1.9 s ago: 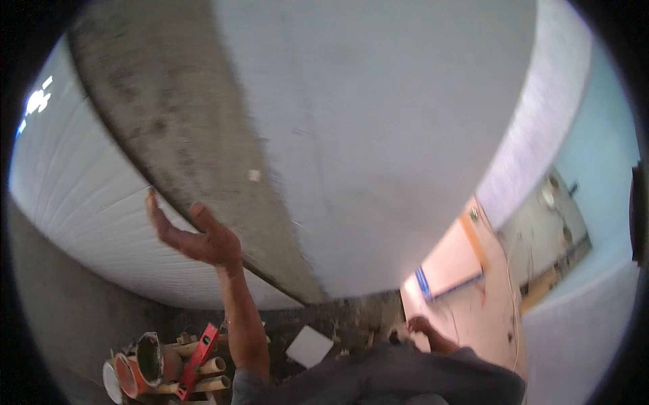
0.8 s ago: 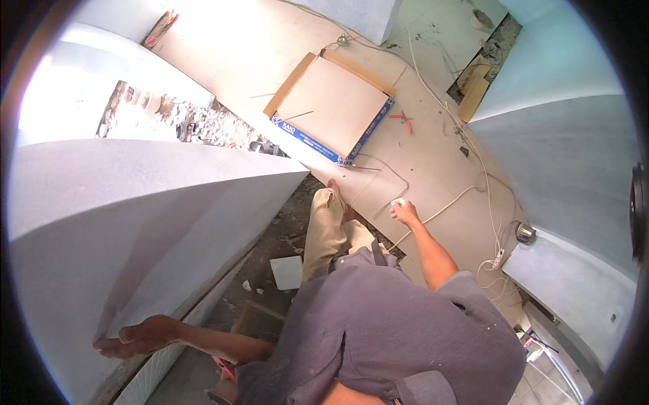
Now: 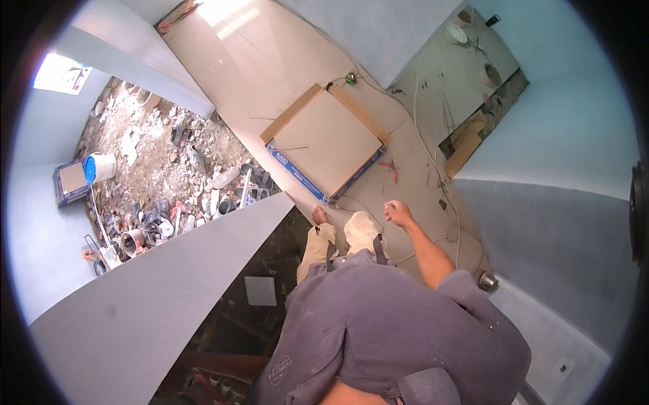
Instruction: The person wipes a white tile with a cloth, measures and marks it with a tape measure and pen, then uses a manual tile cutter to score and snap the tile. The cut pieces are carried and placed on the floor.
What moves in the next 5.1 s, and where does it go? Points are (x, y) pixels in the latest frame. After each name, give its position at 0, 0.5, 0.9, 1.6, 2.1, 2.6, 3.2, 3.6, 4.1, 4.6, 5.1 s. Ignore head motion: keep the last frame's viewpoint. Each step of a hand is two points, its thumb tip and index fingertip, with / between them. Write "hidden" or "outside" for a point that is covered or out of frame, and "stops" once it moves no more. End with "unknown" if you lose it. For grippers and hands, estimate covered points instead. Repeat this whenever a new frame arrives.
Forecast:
left hand: (154, 376)/(145, 389) outside (156, 323)/(132, 331) (217, 21)/(217, 22) (229, 29)/(227, 37) (207, 19)/(213, 26) (176, 0)/(177, 7) outside outside outside outside
right hand: (387, 206)/(385, 206) (416, 177)/(414, 179) (420, 130)/(416, 131) (388, 119)/(389, 125) (316, 21)/(317, 26) outside outside outside outside outside outside

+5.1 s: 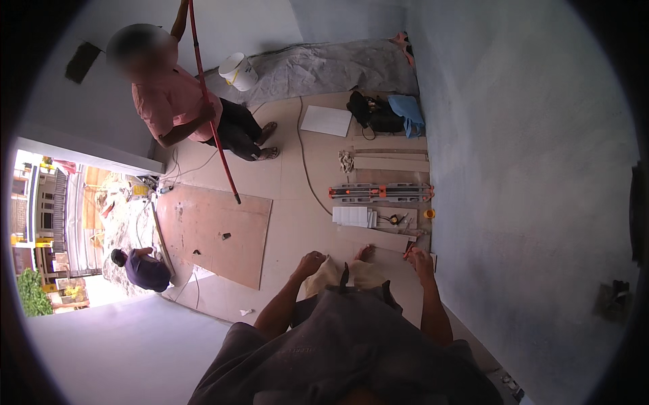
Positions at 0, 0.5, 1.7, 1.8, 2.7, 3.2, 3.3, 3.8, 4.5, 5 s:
white rectangular tile: (326, 120) (326, 120) (328, 121) (327, 120) (321, 126) (340, 148) (342, 153) (317, 160) (330, 149) (374, 212)
beige cloth rag: (347, 160) (347, 160) (347, 160) (347, 160) (347, 160) (347, 160) (347, 160) (347, 160) (356, 169) (409, 203)
left hand: (325, 256)/(321, 256) (315, 211)/(313, 213) (309, 126)/(300, 126) (308, 127)/(300, 125) (290, 119)/(284, 127) (309, 135)/(304, 146) (315, 144)/(309, 155) (297, 160)/(289, 166) (311, 149)/(305, 157) (348, 207)/(341, 209)
right hand: (415, 248)/(413, 249) (404, 274)/(401, 275) (338, 134)/(349, 132) (338, 134)/(349, 132) (338, 130)/(343, 133) (364, 177)/(365, 182) (368, 187)/(368, 191) (349, 172)/(354, 179) (346, 181)/(348, 177) (405, 213)/(411, 214)

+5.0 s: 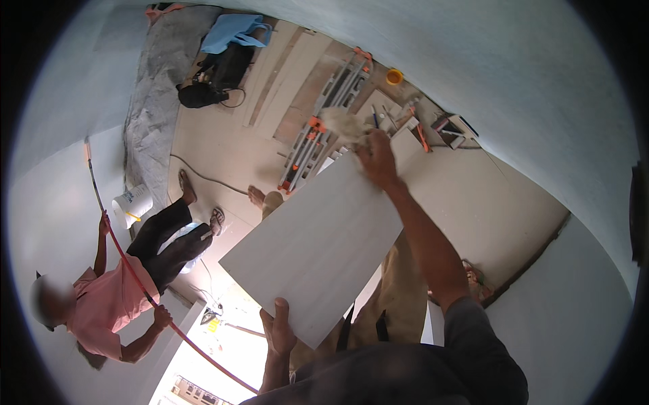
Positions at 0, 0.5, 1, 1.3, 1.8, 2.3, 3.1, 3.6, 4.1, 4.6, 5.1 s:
white rectangular tile: (312, 248) (337, 269) (314, 280) (322, 287) (366, 286) (382, 269) (418, 393) outside outside outside outside
beige cloth rag: (347, 128) (342, 240) (339, 223) (337, 249) (365, 245) (412, 271) outside outside (366, 226) (499, 128) hidden
left hand: (279, 297)/(282, 285) (326, 293)/(328, 296) (306, 307)/(310, 306) (315, 312)/(320, 316) (361, 304)/(363, 305) (380, 306)/(376, 300) outside/(384, 401) outside outside outside unknown
right hand: (360, 145)/(367, 134) (340, 269)/(328, 256) (348, 232)/(344, 213) (341, 258)/(332, 240) (358, 268)/(346, 252) (407, 294)/(399, 276) outside outside (402, 217)/(373, 172) (466, 139)/(408, 115) unknown

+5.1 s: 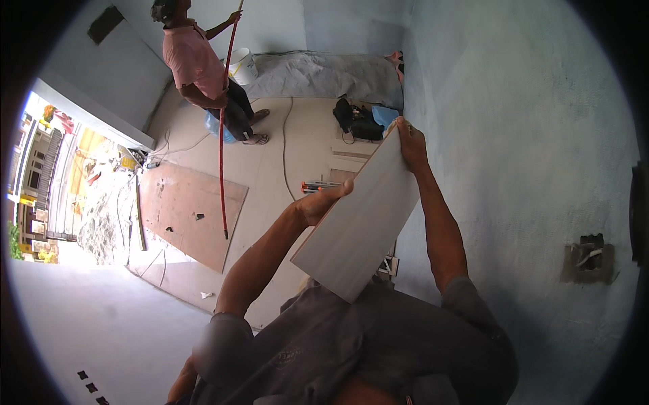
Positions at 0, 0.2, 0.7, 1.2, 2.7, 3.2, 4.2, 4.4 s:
white rectangular tile: (363, 218) (360, 215) (340, 212) (328, 220) (315, 219) (318, 239) (321, 232) (315, 239)
beige cloth rag: (398, 126) (397, 124) (351, 166) (362, 136) (294, 175) (292, 153) (321, 145) (288, 210)
left hand: (351, 179)/(366, 195) (357, 202)/(364, 194) (319, 202)/(334, 194) (306, 226)/(321, 208) (294, 241)/(305, 218) (286, 257)/(297, 234) (286, 262)/(299, 238) (283, 265)/(294, 243)
right hand: (400, 118)/(395, 132) (406, 118)/(399, 126) (342, 173)/(334, 152) (367, 151)/(365, 135) (296, 206)/(287, 167) (295, 174)/(291, 139) (322, 154)/(324, 119) (292, 220)/(282, 187)

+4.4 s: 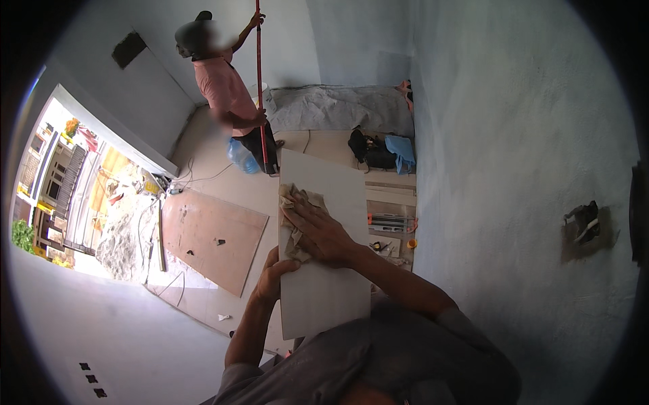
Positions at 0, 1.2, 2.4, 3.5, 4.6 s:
white rectangular tile: (324, 243) (289, 244) (315, 249) (323, 252) (326, 252)
beige cloth rag: (301, 218) (318, 286) (330, 266) (321, 296) (344, 278)
left hand: (295, 264)/(306, 248) (266, 263)/(276, 253) (288, 251)/(304, 245) (295, 242)/(307, 243) (304, 248)/(315, 247)
right hand: (305, 227)/(296, 198) (320, 301)/(306, 281) (330, 274)/(327, 252) (326, 312)/(310, 295) (346, 284)/(344, 266)

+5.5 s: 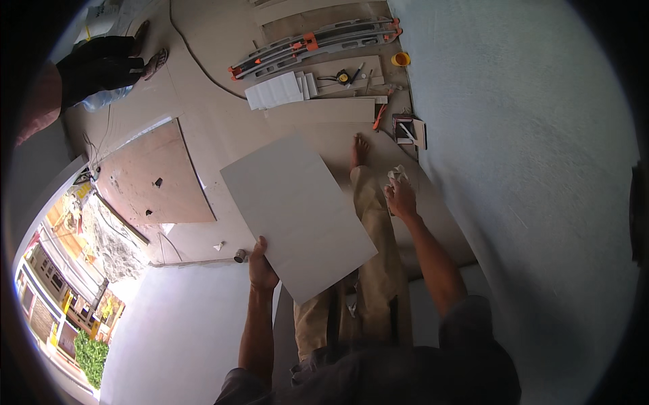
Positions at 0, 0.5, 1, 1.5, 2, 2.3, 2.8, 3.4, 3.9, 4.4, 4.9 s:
white rectangular tile: (296, 215) (310, 172) (305, 158) (307, 154) stops
beige cloth rag: (396, 180) (377, 143) stops
black and yellow tape measure: (343, 77) (343, 77) (343, 77) (343, 77) (343, 77) (343, 77) (344, 75) (329, 158) (338, 152) (345, 142) (347, 141)
blue and white pen: (357, 73) (357, 73) (357, 73) (357, 73) (357, 73) (363, 72) (353, 68) (333, 152) hidden hidden hidden
left hand: (260, 236)/(277, 226) (301, 199)/(308, 196) (307, 182)/(308, 184) (310, 175)/(304, 184) (305, 178)/(295, 185) (314, 165)/(312, 170) (328, 134)/(330, 134) (326, 153)/(328, 156) (296, 144)/(297, 147) (266, 128)/(264, 128) (268, 129)/(267, 129)
right hand: (387, 184)/(393, 177) (332, 149)/(342, 151) (314, 138)/(323, 139) (324, 141)/(322, 132) (335, 102)/(337, 99) (365, 67)/(376, 71) (341, 78)/(359, 68) (333, 161)/(331, 151) (348, 156)/(341, 145) (352, 145)/(347, 133) (353, 146)/(351, 133)

